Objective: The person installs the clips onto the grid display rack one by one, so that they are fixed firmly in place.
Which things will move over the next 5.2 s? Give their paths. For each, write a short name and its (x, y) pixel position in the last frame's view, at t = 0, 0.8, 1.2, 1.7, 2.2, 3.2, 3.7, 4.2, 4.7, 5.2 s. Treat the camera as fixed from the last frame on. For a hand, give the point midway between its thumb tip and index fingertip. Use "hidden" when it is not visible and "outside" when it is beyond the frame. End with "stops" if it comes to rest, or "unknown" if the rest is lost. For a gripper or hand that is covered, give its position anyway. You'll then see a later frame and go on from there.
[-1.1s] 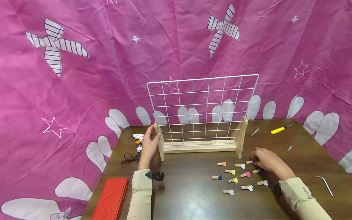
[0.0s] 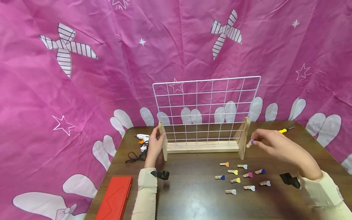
purple heart clip: (250, 144) (214, 103) (190, 86) (162, 76) (156, 83) stops
right hand: (252, 142) (216, 98) (191, 79) (163, 69) (156, 73) (181, 92) (209, 122) (218, 150) (226, 165) (225, 165)

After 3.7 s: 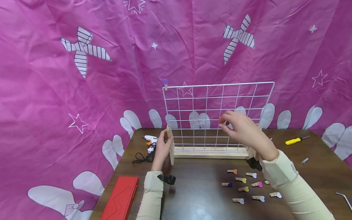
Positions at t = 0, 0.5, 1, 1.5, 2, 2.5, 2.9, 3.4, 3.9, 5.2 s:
orange heart clip: (233, 171) (233, 171) (232, 171) (231, 171) (221, 160) (211, 137) (195, 106) (181, 84) (177, 84) (176, 85)
right hand: (218, 126) (227, 156) (234, 171) (233, 171) (223, 160) (211, 135) (194, 103) (180, 79) (178, 82) (232, 131)

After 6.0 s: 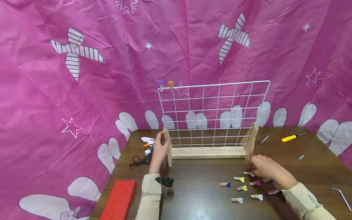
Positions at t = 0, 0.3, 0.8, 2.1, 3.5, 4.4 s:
white heart clip: (249, 174) (249, 173) (248, 173) (192, 92) (182, 84) (182, 84)
right hand: (250, 171) (251, 175) (249, 172) (194, 89) (207, 97) (226, 153)

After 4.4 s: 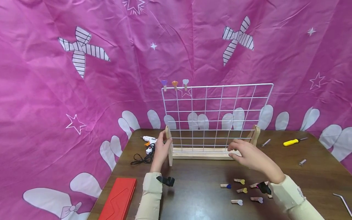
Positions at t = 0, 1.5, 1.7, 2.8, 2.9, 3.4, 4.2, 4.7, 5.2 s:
yellow heart clip: (240, 181) (228, 175) (223, 168) (199, 83) stops
right hand: (227, 154) (229, 174) (225, 167) (200, 80) (198, 81) (198, 83) (219, 137) (224, 176) (226, 189)

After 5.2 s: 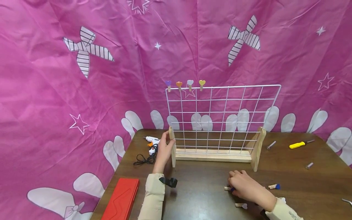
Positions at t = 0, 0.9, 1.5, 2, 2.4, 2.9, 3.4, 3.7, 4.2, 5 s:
dark blue heart clip: (229, 189) (234, 142) (220, 86) (213, 85) stops
dark blue heart clip: (274, 186) (274, 186) (274, 186) (274, 186) (274, 186) (274, 186) (274, 186) (274, 186) (275, 187) (271, 178)
right hand: (231, 192) (232, 140) (220, 83) (212, 81) (215, 85) (244, 115) (263, 150) (268, 168) (277, 187) (272, 179)

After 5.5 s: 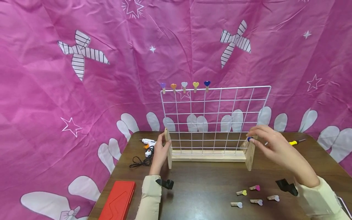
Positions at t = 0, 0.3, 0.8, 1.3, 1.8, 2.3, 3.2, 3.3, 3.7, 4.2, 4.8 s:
dark blue heart clip: (247, 142) (237, 119) (219, 83) stops
white heart clip: (273, 198) (273, 198) (273, 198) (273, 198) (273, 198) (273, 198) (273, 198) (273, 198) (274, 197) (273, 196) (268, 177)
right hand: (248, 140) (239, 116) (222, 79) (220, 83) (228, 90) (238, 121) (269, 182) (270, 188) (274, 198) (276, 200) (272, 178)

